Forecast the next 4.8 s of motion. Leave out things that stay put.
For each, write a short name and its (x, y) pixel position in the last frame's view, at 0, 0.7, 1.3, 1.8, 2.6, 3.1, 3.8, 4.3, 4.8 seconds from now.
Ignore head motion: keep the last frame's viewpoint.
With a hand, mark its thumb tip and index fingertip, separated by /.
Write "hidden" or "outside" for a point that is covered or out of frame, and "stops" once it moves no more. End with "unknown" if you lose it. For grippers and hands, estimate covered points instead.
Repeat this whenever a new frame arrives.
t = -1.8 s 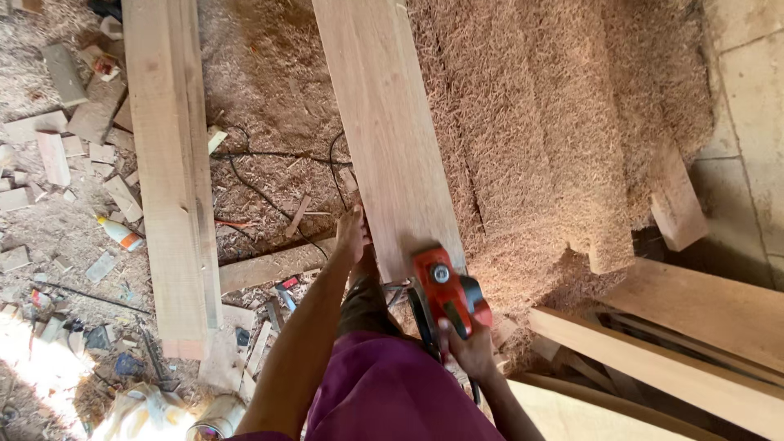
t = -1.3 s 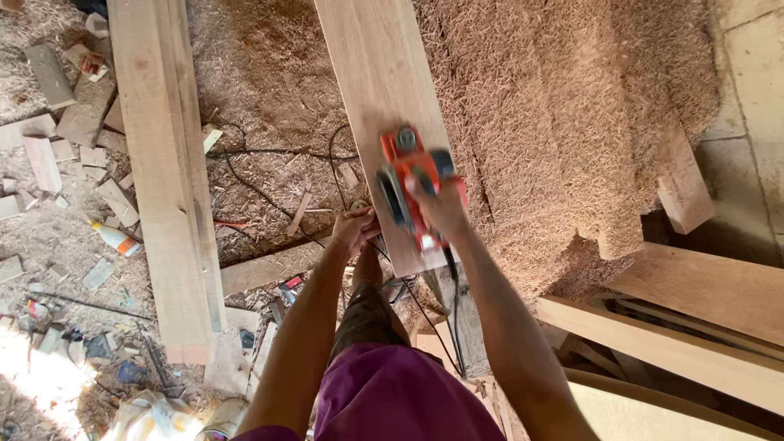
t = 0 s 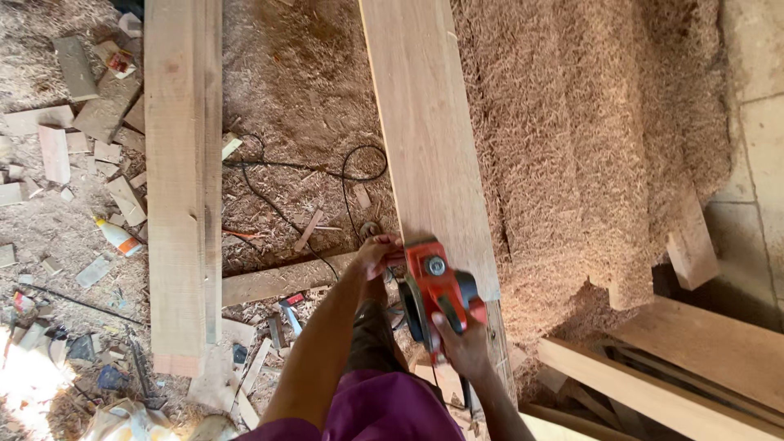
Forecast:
red electric hand planer: (439, 294) (443, 192) (428, 97) (467, 206) (439, 23) (446, 44) (475, 277) (462, 245) (474, 361)
long pale wooden plank: (425, 141) (417, 98) (403, 19) (414, 46) outside outside (413, 102) (408, 121) (438, 145)
left hand: (404, 235)/(409, 236) (400, 238)/(406, 239) (385, 202)/(379, 179) (406, 199)/(395, 161) (392, 155)/(383, 113) (394, 147)/(383, 103) (397, 216)/(391, 169) (394, 188)/(379, 191) (432, 188)/(416, 192)
right hand: (437, 316)/(438, 325) (442, 191)/(445, 178) (417, 71)/(420, 74) (460, 201)/(473, 193) outside/(431, 12) (438, 10)/(439, 24) (472, 288)/(469, 281) (453, 253)/(462, 242) (472, 394)/(470, 398)

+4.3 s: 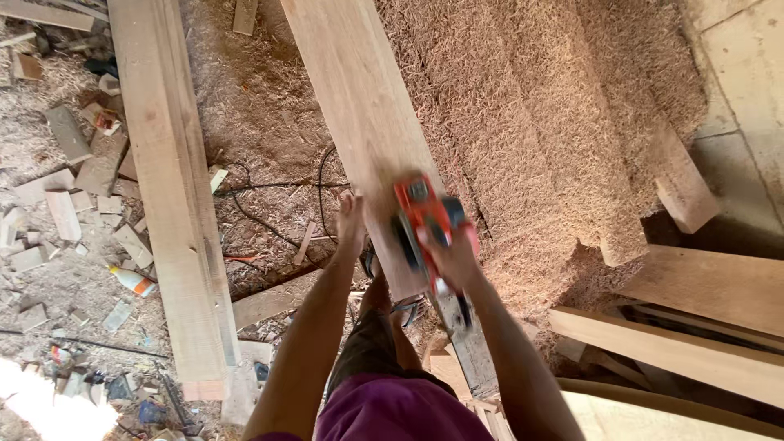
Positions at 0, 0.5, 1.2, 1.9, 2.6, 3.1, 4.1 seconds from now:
red electric hand planer: (429, 225) (461, 337) (384, 184) outside (350, 96) outside (373, 88)
long pale wooden plank: (361, 116) (395, 134) (374, 35) stops
left hand: (360, 183)/(350, 189) (396, 176)/(386, 183) (309, 142)/(309, 134) (219, 1)/(225, 9) (232, 40)/(236, 46) outside outside
right hand: (418, 234)/(430, 223) (462, 369)/(463, 373) (369, 179)/(382, 192) outside (342, 100)/(355, 94) outside (367, 98)/(371, 92)

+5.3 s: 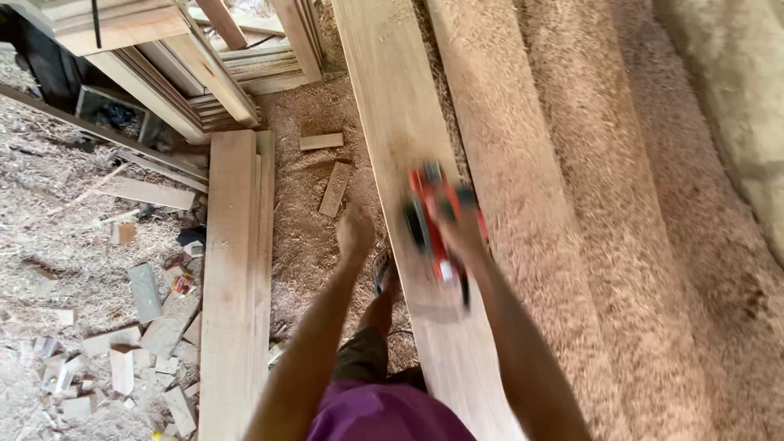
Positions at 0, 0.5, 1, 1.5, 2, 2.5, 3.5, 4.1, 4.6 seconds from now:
red electric hand planer: (440, 218) (481, 362) (402, 58) (476, 301) (491, 348) (410, 46) (445, 319) (348, 12) (451, 344)
long pale wooden plank: (423, 208) (424, 215) (427, 225) (420, 219) (408, 210) (417, 205) (437, 186) stops
left hand: (366, 201)/(364, 200) (394, 247)/(382, 223) (381, 216)/(378, 197) (398, 256)/(386, 220) (388, 204)/(374, 164) (371, 149)/(369, 110) (358, 248)/(358, 245) (303, 182)/(306, 181) (348, 245)/(352, 244)
right hand: (430, 203)/(431, 201) (481, 379)/(481, 374) (387, 29)/(392, 49) (474, 311)/(480, 304) (488, 366)/(489, 360) (398, 23)/(403, 37) (445, 337)/(448, 337) outside/(344, 6) (449, 366)/(450, 354)

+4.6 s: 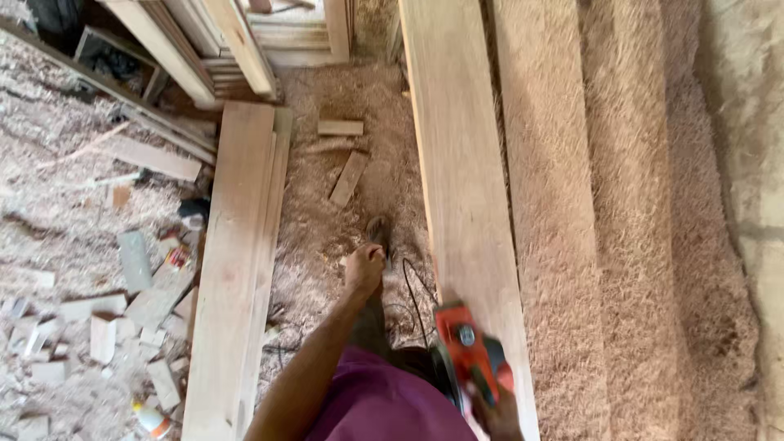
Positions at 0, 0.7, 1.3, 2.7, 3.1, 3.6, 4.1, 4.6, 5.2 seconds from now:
red electric hand planer: (470, 359) (427, 114) outside (436, 87) (462, 219) outside (479, 264) (455, 78) (475, 171)
long pale wooden plank: (468, 202) (468, 202) (468, 202) (468, 202) (468, 202) (468, 202) (426, 198) (437, 202) (437, 181)
left hand: (378, 251)/(380, 249) (400, 212)/(405, 209) (423, 144)/(423, 148) (356, 168)/(352, 164) (354, 157)/(352, 155) (379, 51)/(376, 49) (403, 136)/(399, 102) (398, 93)/(388, 64) (390, 94)/(392, 50)
right hand: (469, 381)/(468, 368) (424, 104)/(434, 129) outside (432, 75)/(431, 85) (462, 225)/(462, 233) outside (479, 270)/(477, 261) (454, 70)/(452, 82) (474, 177)/(473, 177)

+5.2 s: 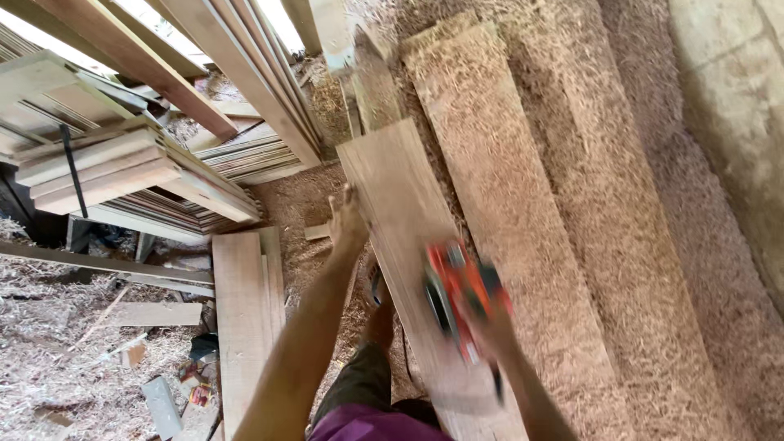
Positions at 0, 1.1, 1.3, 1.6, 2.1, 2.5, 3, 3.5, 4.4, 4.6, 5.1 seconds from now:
red electric hand planer: (463, 294) (428, 184) (471, 306) (435, 209) (426, 225) (426, 258) (376, 163) (438, 336) (390, 276) (430, 381) outside
long pale wooden plank: (431, 288) (434, 290) (425, 289) (430, 292) (445, 300) stops
left hand: (360, 222)/(352, 180) (371, 237)/(355, 194) (370, 240)/(354, 198) (371, 243)/(357, 203) (346, 244)/(329, 223) (346, 257)/(338, 242) (310, 277)/(305, 267) (337, 314)/(335, 307) (298, 329)/(297, 320) (305, 386)/(304, 375) outside
right hand: (462, 305)/(463, 297) (423, 185)/(424, 174) (468, 322)/(466, 312) (430, 215)/(432, 219) (423, 237)/(424, 229) (428, 280)/(432, 271) (371, 157)/(377, 160) (439, 358)/(442, 345) (370, 276)/(378, 273) (414, 395)/(415, 373) outside

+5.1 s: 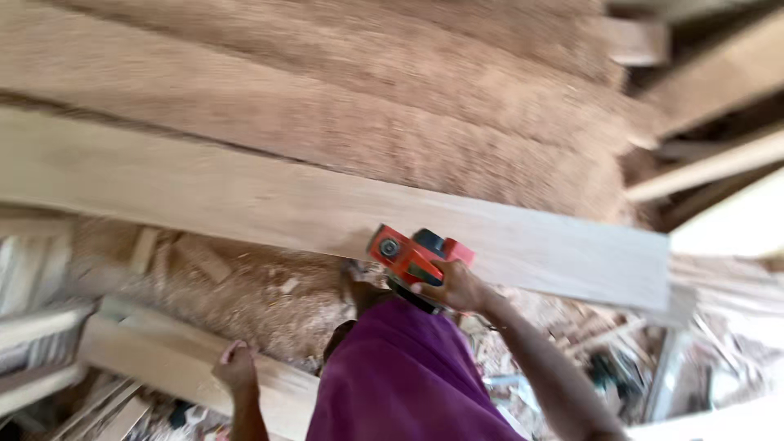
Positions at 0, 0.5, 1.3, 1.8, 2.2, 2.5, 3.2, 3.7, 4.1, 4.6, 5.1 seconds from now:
red electric hand planer: (414, 260) (555, 310) (688, 291) (655, 233) (605, 238) (592, 251) (588, 244) (581, 242) (582, 243) (604, 253) (614, 258)
long pale wooden plank: (331, 212) (331, 212) (343, 211) (336, 210) (306, 255) (323, 210) (310, 214) (304, 197) (280, 197) (317, 212) (350, 226)
left hand: (240, 336)/(243, 332) (350, 336)/(349, 333) (581, 215)/(562, 201) (548, 271)/(530, 275) (517, 341)/(517, 350) (558, 291)/(547, 303) (565, 313)/(521, 328) (566, 277)/(528, 292) (517, 268)/(478, 276) (479, 283)/(449, 283) (528, 265)/(488, 293)
right hand: (414, 288)/(422, 275) (564, 345)/(556, 316) (705, 317)/(695, 303) (651, 245)/(645, 237) (605, 245)/(600, 238) (590, 260)/(584, 252) (589, 258)/(576, 243) (581, 253)/(574, 240) (578, 252)/(578, 243) (611, 263)/(614, 265) (624, 269)/(631, 274)

